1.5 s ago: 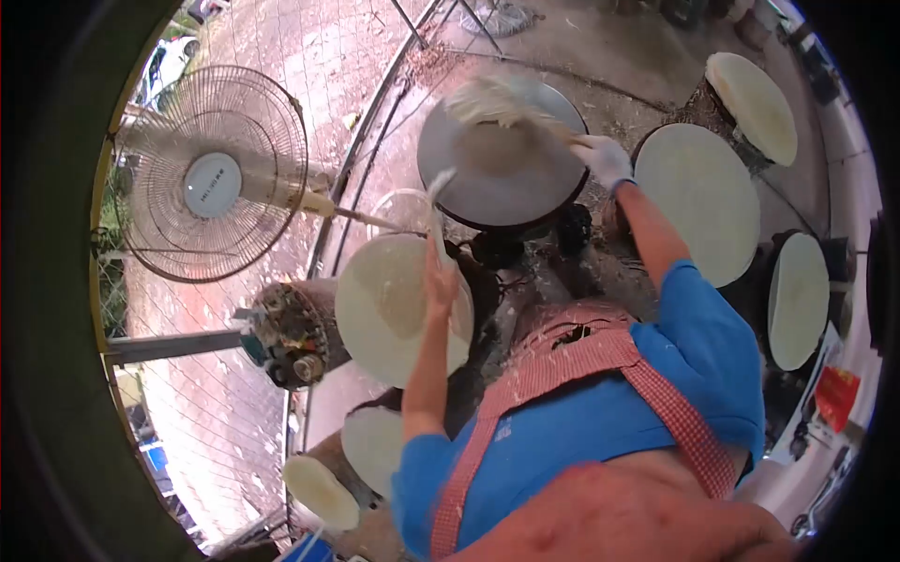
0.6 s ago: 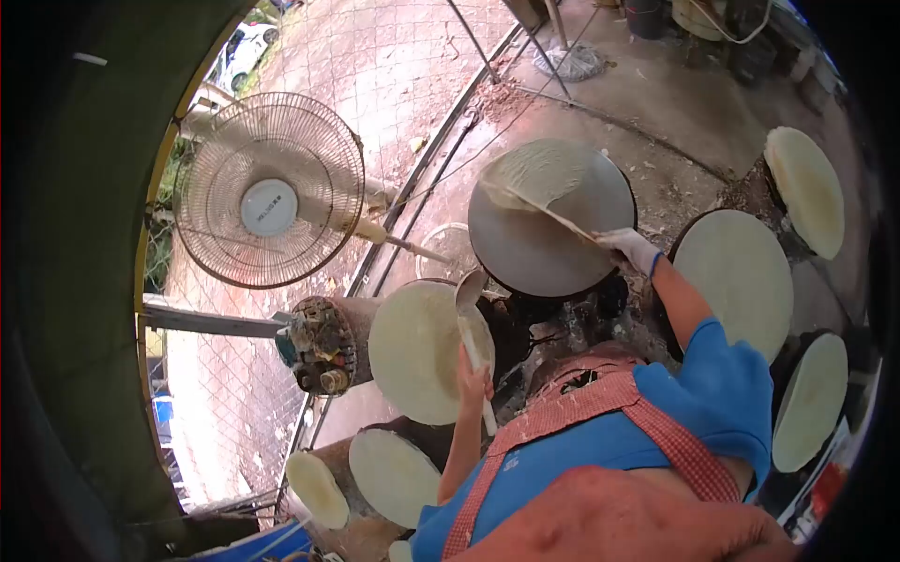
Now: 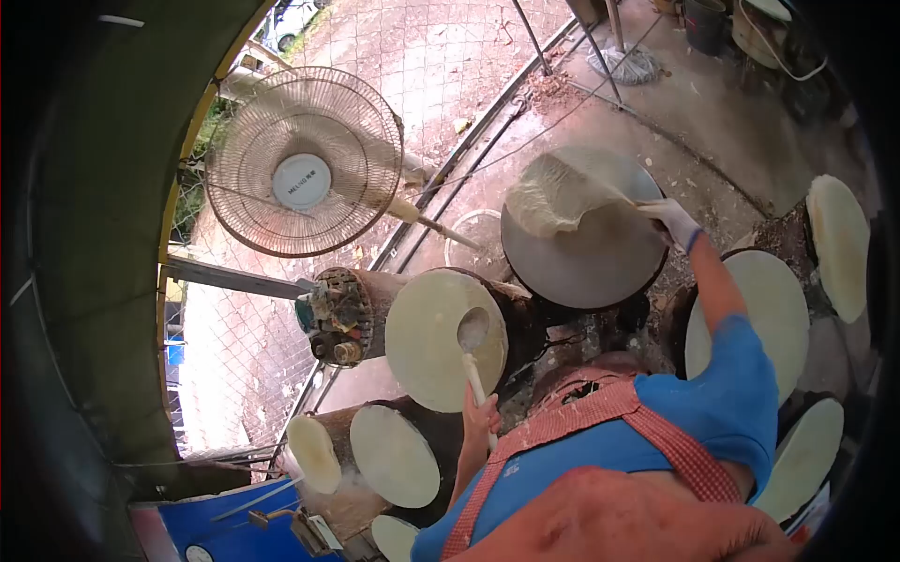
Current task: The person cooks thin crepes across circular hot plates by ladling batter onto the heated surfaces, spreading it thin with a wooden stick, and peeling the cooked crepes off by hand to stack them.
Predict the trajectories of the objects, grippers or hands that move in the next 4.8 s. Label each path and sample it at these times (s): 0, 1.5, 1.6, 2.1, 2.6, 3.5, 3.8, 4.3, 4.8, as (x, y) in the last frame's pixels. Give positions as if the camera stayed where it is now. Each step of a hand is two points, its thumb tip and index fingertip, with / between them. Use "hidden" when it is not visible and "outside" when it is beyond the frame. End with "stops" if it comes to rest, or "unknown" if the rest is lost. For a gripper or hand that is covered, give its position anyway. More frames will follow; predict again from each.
metal ladle with pale handle: (474, 374) (462, 429) (458, 427) (441, 441) (439, 452) (475, 417) (471, 420) (464, 423) (478, 387)
flat wooden spreading stick: (612, 195) (620, 275) (669, 296) (601, 340) (620, 308) (628, 319) (649, 211) (610, 289) (628, 268)
left hand: (497, 396)/(472, 374) (476, 438)/(457, 423) (471, 438)/(454, 420) (446, 459)/(440, 435) (441, 474)/(443, 451) (476, 430)/(472, 441) (474, 441)/(473, 430) (464, 430)/(459, 446) (479, 391)/(473, 405)
right hand: (642, 223)/(635, 220) (695, 286)/(691, 282) (735, 336)/(729, 326) (613, 387)/(620, 377) (618, 351)/(623, 345) (639, 345)/(645, 337) (657, 242)/(658, 238) (626, 328)/(626, 322) (660, 299)/(664, 293)

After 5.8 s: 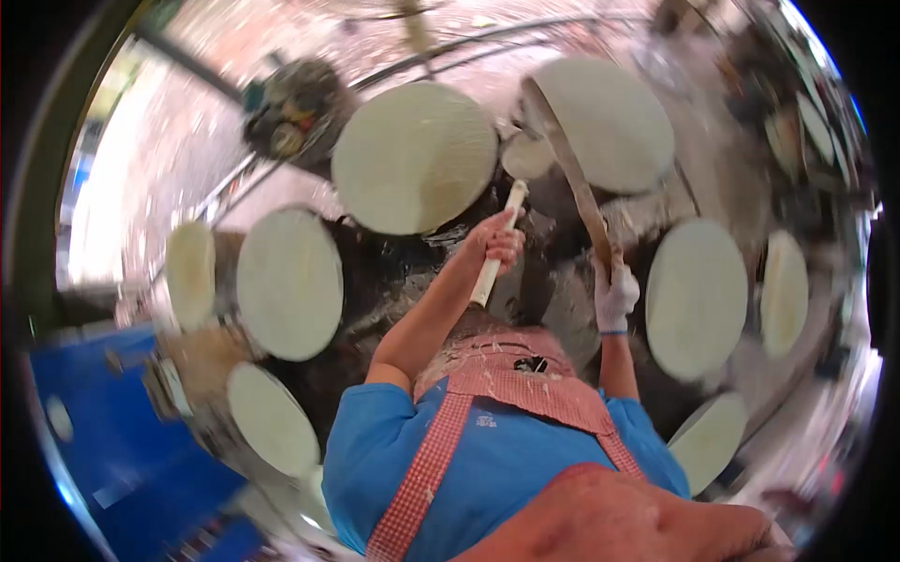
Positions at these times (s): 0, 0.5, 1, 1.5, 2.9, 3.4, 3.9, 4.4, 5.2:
metal ladle with pale handle: (508, 225) (409, 439) (410, 512) (413, 511) (361, 500) (336, 480) (315, 471) (372, 442) (541, 423)
flat wooden spreading stick: (568, 169) (361, 325) (339, 415) (344, 437) hidden hidden (187, 258) (483, 341) (745, 428)
thin round crepe: (271, 417) (271, 417) (271, 417) (271, 417) (190, 390) (187, 270) stops
thin round crepe: (707, 441) (707, 441) (707, 441) (707, 441) (707, 441) (707, 441) (707, 441) (707, 441) (718, 467)
left hand: (504, 209)/(519, 210) (413, 437)/(412, 433) (413, 513)/(412, 513) (415, 513)/(408, 505) (368, 503)/(373, 507) (342, 486)/(342, 485) (326, 482)/(324, 478) (368, 460)/(371, 467) (522, 435)/(531, 429)
right hand: (600, 262)/(616, 245) (416, 324)/(413, 304) (381, 401)/(373, 385) (383, 420)/(388, 411) (153, 394)/(152, 385) (195, 239)/(203, 236) (212, 266)/(222, 257) (510, 399)/(523, 396) (719, 479)/(722, 475)

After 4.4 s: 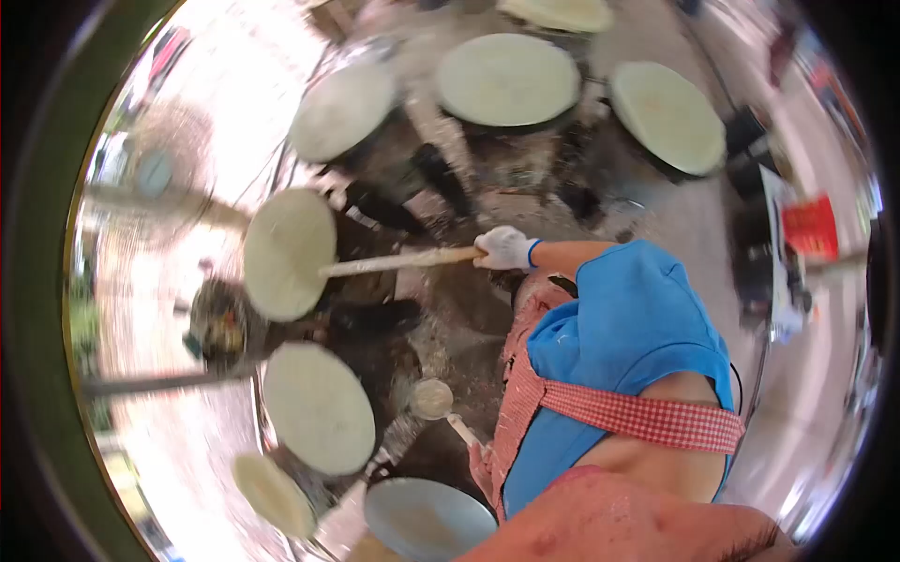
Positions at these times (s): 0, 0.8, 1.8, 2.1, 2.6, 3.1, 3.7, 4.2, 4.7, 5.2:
metal ladle with pale handle: (457, 424) (523, 248) (491, 188) (503, 187) (508, 317) (617, 458) (628, 470) hidden outside (529, 527)
flat wooden spreading stick: (405, 260) (623, 47) outside (618, 6) (451, 60) (478, 461) (586, 472) outside outside (461, 466)
thin round crepe: (667, 117) (686, 70) outside (555, 6) (548, 12) stops
left hand: (476, 442)/(485, 445) (519, 269)/(525, 261) (494, 201)/(503, 189) (505, 198)/(509, 186) (517, 315)/(517, 312) (632, 444)/(609, 458) (621, 477)/(630, 476) unknown
right hand: (476, 265)/(486, 254) (680, 83)/(680, 82) (597, 5)/(596, 7) (596, 25)/(599, 32) (478, 66)/(482, 68) (459, 393)/(447, 390) (573, 455)/(555, 453) outside (562, 532)/(549, 526) (448, 400)/(436, 388)

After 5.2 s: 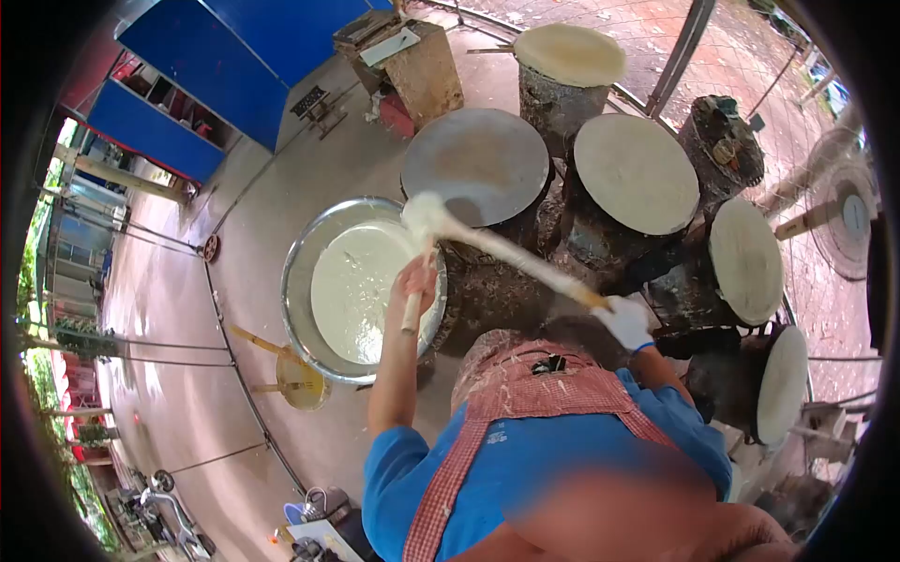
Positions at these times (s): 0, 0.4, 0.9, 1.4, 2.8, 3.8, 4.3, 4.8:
metal ladle with pale handle: (420, 267) (467, 160) (409, 112) (398, 258) (406, 322) (416, 365) (404, 388) (381, 392)
flat wooden spreading stick: (523, 260) (517, 150) (520, 142) (477, 157) (477, 150) (493, 185) (522, 199) (467, 239)
left hand: (414, 258)/(429, 255) (471, 159)/(466, 153) (422, 134)/(404, 110) (407, 281)/(395, 257) (432, 335)/(419, 331) (432, 365)/(425, 370) (417, 390)/(414, 394) (392, 396)/(385, 392)
right hand: (593, 309)/(603, 304) (566, 210)/(570, 199) (539, 181)/(542, 181) (502, 192)/(502, 188) (523, 154)/(519, 159) (547, 167)/(548, 166) (598, 185)/(595, 184) (503, 281)/(506, 273)

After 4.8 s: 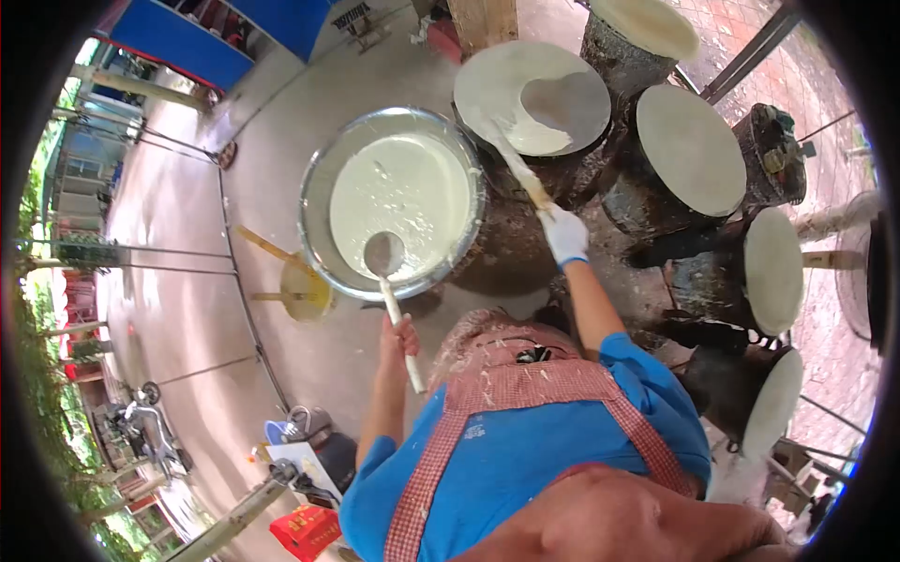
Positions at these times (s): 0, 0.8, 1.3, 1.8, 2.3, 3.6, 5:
metal ladle with pale handle: (395, 312) (416, 304) (432, 290) (460, 278) (429, 284) (486, 181) (669, 307)
flat wooden spreading stick: (516, 166) (539, 165) (599, 128) (595, 85) (581, 120) (558, 140) (813, 316)
left hand: (408, 318)/(400, 313) (412, 331)/(421, 316) (433, 303)/(427, 316) (461, 292)/(458, 306) (430, 297)/(425, 308) (492, 170)/(490, 192) (664, 306)/(676, 309)
right hand: (546, 216)/(550, 210) (568, 194)/(572, 192) (609, 173)/(610, 173) (603, 102)/(605, 107) (595, 164)/(590, 161) (602, 215)/(607, 209) (785, 331)/(782, 336)

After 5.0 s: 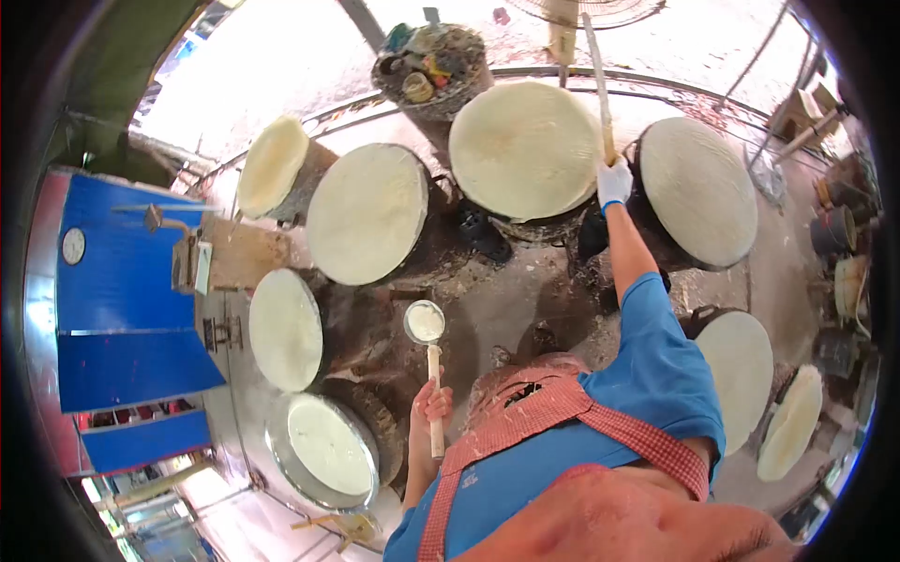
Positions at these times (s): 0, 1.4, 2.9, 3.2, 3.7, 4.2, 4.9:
metal ladle with pale handle: (433, 375) (339, 422) (331, 425) (329, 472) (358, 477) (215, 550) (293, 438)
flat wooden spreading stick: (602, 98) (290, 97) (237, 256) (287, 375) (344, 446) (198, 470) (340, 403)
thin round crepe: (526, 150) (378, 160) (268, 172) stops
left hand: (429, 381)/(440, 368) (341, 426)/(341, 415) (332, 432)/(333, 423) (335, 475)/(331, 466) (348, 472)/(353, 475) (213, 548)/(211, 541) (293, 437)/(296, 436)
right hand: (601, 158)/(610, 159) (310, 98)/(325, 82) (268, 242)/(269, 230) (283, 357)/(283, 350) (351, 435)/(352, 419) (233, 467)/(228, 451) (394, 417)/(404, 406)

